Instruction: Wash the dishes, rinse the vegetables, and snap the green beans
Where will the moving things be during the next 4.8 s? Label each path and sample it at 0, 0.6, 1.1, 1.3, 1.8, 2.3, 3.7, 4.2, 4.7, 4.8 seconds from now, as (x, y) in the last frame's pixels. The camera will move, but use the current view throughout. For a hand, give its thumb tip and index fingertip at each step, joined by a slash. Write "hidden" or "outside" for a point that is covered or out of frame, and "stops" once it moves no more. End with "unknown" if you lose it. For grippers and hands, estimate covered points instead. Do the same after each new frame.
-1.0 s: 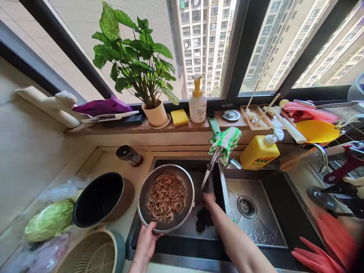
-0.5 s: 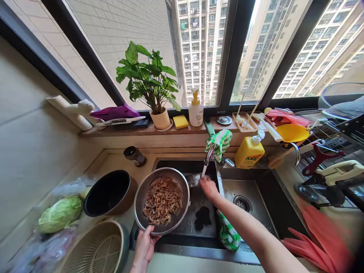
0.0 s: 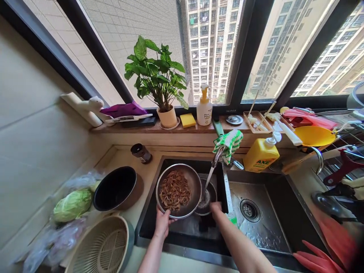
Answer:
large steel bowl: (179, 191) (195, 187) (196, 181) (193, 179) (188, 180) (184, 185) (193, 185) (197, 193) (192, 195) (193, 193)
brown dried vegetable strips: (175, 190) (185, 184) (196, 197) stops
left hand: (171, 209)/(163, 200) (185, 204)/(176, 190) (185, 200)/(183, 184) (182, 198)/(180, 183) (179, 198)/(174, 183) (176, 202)/(165, 191) (183, 202)/(177, 186) (183, 203)/(179, 187) (174, 184)/(176, 176) (178, 181)/(178, 174)
right hand: (208, 196)/(212, 192) (182, 194)/(186, 176) (197, 201)/(194, 196) (201, 195)/(197, 188) (196, 193)/(194, 192) (186, 206)/(178, 203) (195, 192)/(194, 182) (198, 189)/(191, 180) unknown

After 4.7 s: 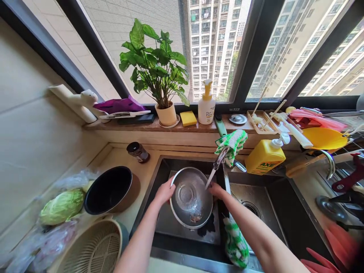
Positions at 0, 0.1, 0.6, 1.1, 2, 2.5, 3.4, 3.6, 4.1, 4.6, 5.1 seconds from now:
large steel bowl: (191, 198) (192, 195) (204, 180) (198, 190) (198, 184) (191, 184) (157, 194) (156, 195) (160, 187) (157, 193) (167, 196)
small steel bowl: (198, 190) (198, 190) (198, 190) (198, 190) (198, 190) (198, 190) (198, 190) (191, 197) (199, 197) stops
left hand: (172, 186)/(175, 177) (177, 183)/(177, 175) (201, 178)/(199, 171) (181, 197)/(182, 189) (181, 200)/(178, 182) (178, 202)/(175, 185) (144, 218)/(132, 205) (142, 219)/(132, 206) (146, 208)/(140, 195) (141, 217)/(133, 204) (155, 214)/(152, 198)

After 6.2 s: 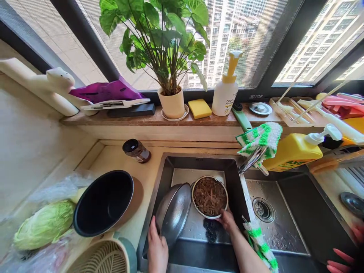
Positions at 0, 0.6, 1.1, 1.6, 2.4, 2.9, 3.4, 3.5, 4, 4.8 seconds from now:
large steel bowl: (173, 214) (181, 211) (175, 218) stops
small steel bowl: (210, 197) (208, 193) (204, 200) (204, 219) (217, 219) (216, 219) (214, 218) (214, 218) (215, 219) (216, 223)
brown dried vegetable strips: (210, 196) (208, 193) (204, 200) (205, 221) (215, 224) (214, 224) (213, 224) (213, 224) (215, 224) (215, 230)
left hand: (158, 234)/(153, 216) (169, 217)/(162, 211) (185, 203)/(188, 198) (181, 221)/(183, 213) (193, 223)/(196, 214) unknown
right hand: (220, 210)/(220, 201) (219, 207)/(220, 200) (219, 215)/(219, 204) (222, 238)/(220, 222) (211, 206)/(209, 182) (215, 231)/(202, 203) unknown

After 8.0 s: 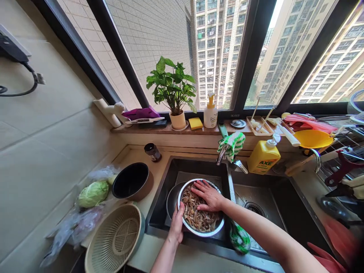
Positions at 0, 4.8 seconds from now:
small steel bowl: (201, 207) (131, 156)
brown dried vegetable strips: (200, 209) (131, 156)
left hand: (184, 202)/(185, 197) (110, 191)/(112, 187)

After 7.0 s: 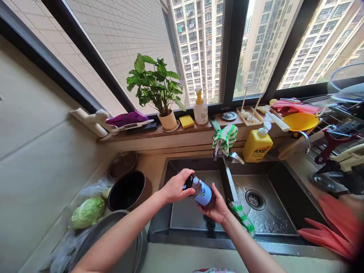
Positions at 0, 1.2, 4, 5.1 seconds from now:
jar with black lid: (198, 191) (211, 192) (253, 226) (245, 233)
left hand: (194, 189)/(195, 173) (215, 200)/(209, 174) (264, 246)/(252, 220) (258, 252)/(247, 217)
right hand: (210, 184)/(198, 188) (218, 189)/(209, 192) unknown

